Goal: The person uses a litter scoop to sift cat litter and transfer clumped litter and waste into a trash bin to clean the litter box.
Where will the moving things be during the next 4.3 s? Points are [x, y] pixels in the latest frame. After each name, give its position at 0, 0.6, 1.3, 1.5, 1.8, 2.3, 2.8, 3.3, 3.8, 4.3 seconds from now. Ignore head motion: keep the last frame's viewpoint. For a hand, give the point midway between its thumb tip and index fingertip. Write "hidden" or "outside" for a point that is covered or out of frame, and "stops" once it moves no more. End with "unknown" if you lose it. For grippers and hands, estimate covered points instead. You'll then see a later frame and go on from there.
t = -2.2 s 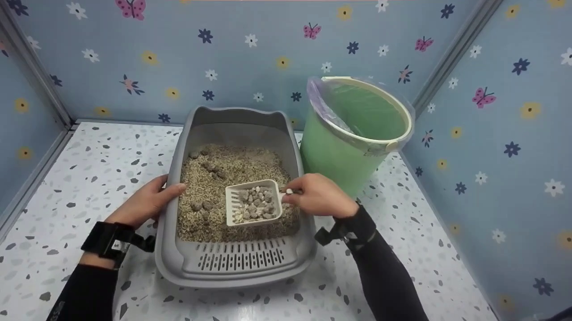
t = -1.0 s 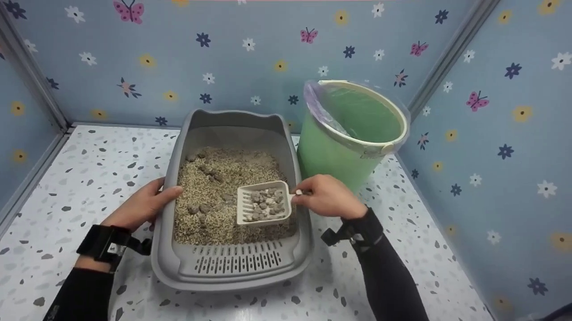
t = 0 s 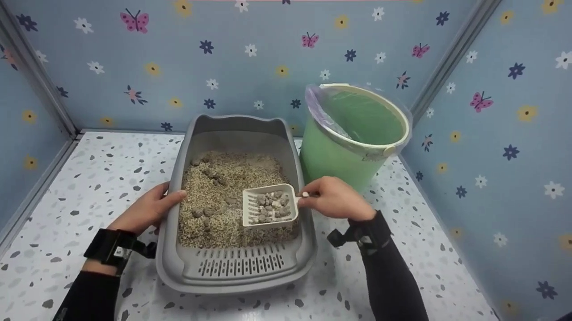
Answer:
white slotted litter scoop: [271, 205] [260, 201] [308, 127] [322, 113] [341, 97] [353, 106] [352, 111] [352, 109] [350, 109] [343, 90]
bunch of litter clumps: [273, 206] [262, 202] [309, 127] [324, 113] [343, 98] [355, 107] [352, 114] hidden hidden hidden
right hand: [286, 200] [281, 193] [333, 132] [348, 120] [364, 111] [369, 114] [374, 115] [374, 106] [372, 105] [364, 101]

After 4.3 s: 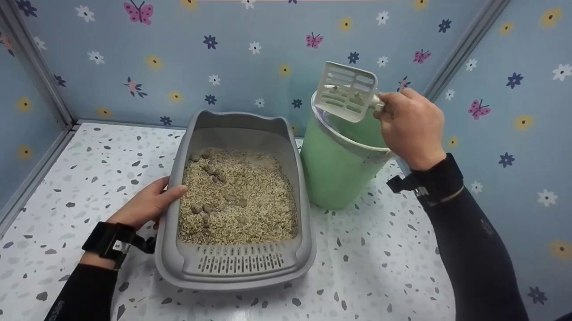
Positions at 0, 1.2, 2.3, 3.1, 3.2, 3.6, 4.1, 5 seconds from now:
white slotted litter scoop: [348, 92] [213, 147] [209, 168] [205, 163] [206, 165] [223, 190] [239, 157] [249, 183]
right hand: [368, 103] [228, 148] [227, 160] [221, 160] [224, 162] [243, 184] [259, 156] [265, 166]

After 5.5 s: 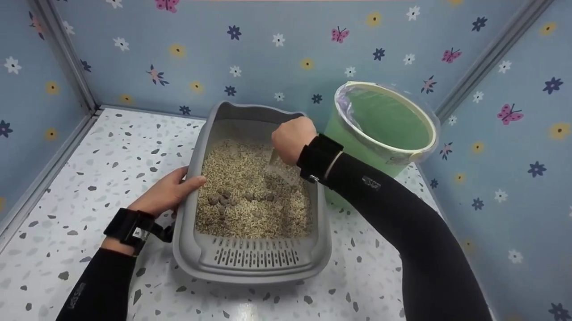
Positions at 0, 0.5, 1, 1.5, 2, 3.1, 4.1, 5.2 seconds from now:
white slotted litter scoop: [282, 169] [301, 178] [285, 172] [282, 176] [271, 180] [253, 182] [245, 183] [226, 182]
right hand: [282, 141] [286, 156] [290, 142] [292, 153] [286, 159] [265, 169] [258, 171] [247, 173]

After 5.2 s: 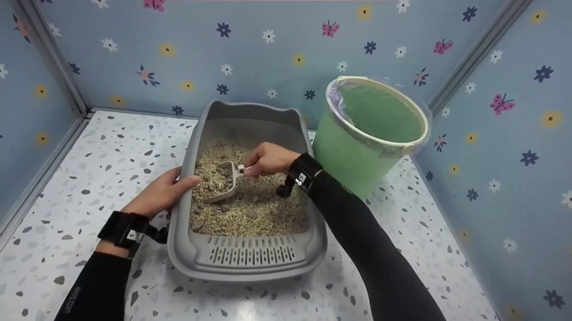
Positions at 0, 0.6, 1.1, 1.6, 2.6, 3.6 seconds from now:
white slotted litter scoop: [220, 181] [222, 183] [222, 183] [220, 182] [217, 178] [235, 152]
bunch of litter clumps: [214, 181] [216, 184] [215, 183] [214, 182] [213, 177] [235, 150]
right hand: [241, 171] [242, 177] [243, 177] [242, 179] [240, 179] [261, 165]

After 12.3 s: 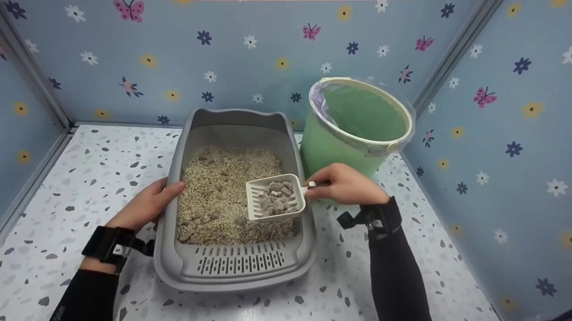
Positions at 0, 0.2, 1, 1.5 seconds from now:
white slotted litter scoop: hidden hidden [268, 184] [280, 155]
bunch of litter clumps: hidden hidden [266, 184] [280, 155]

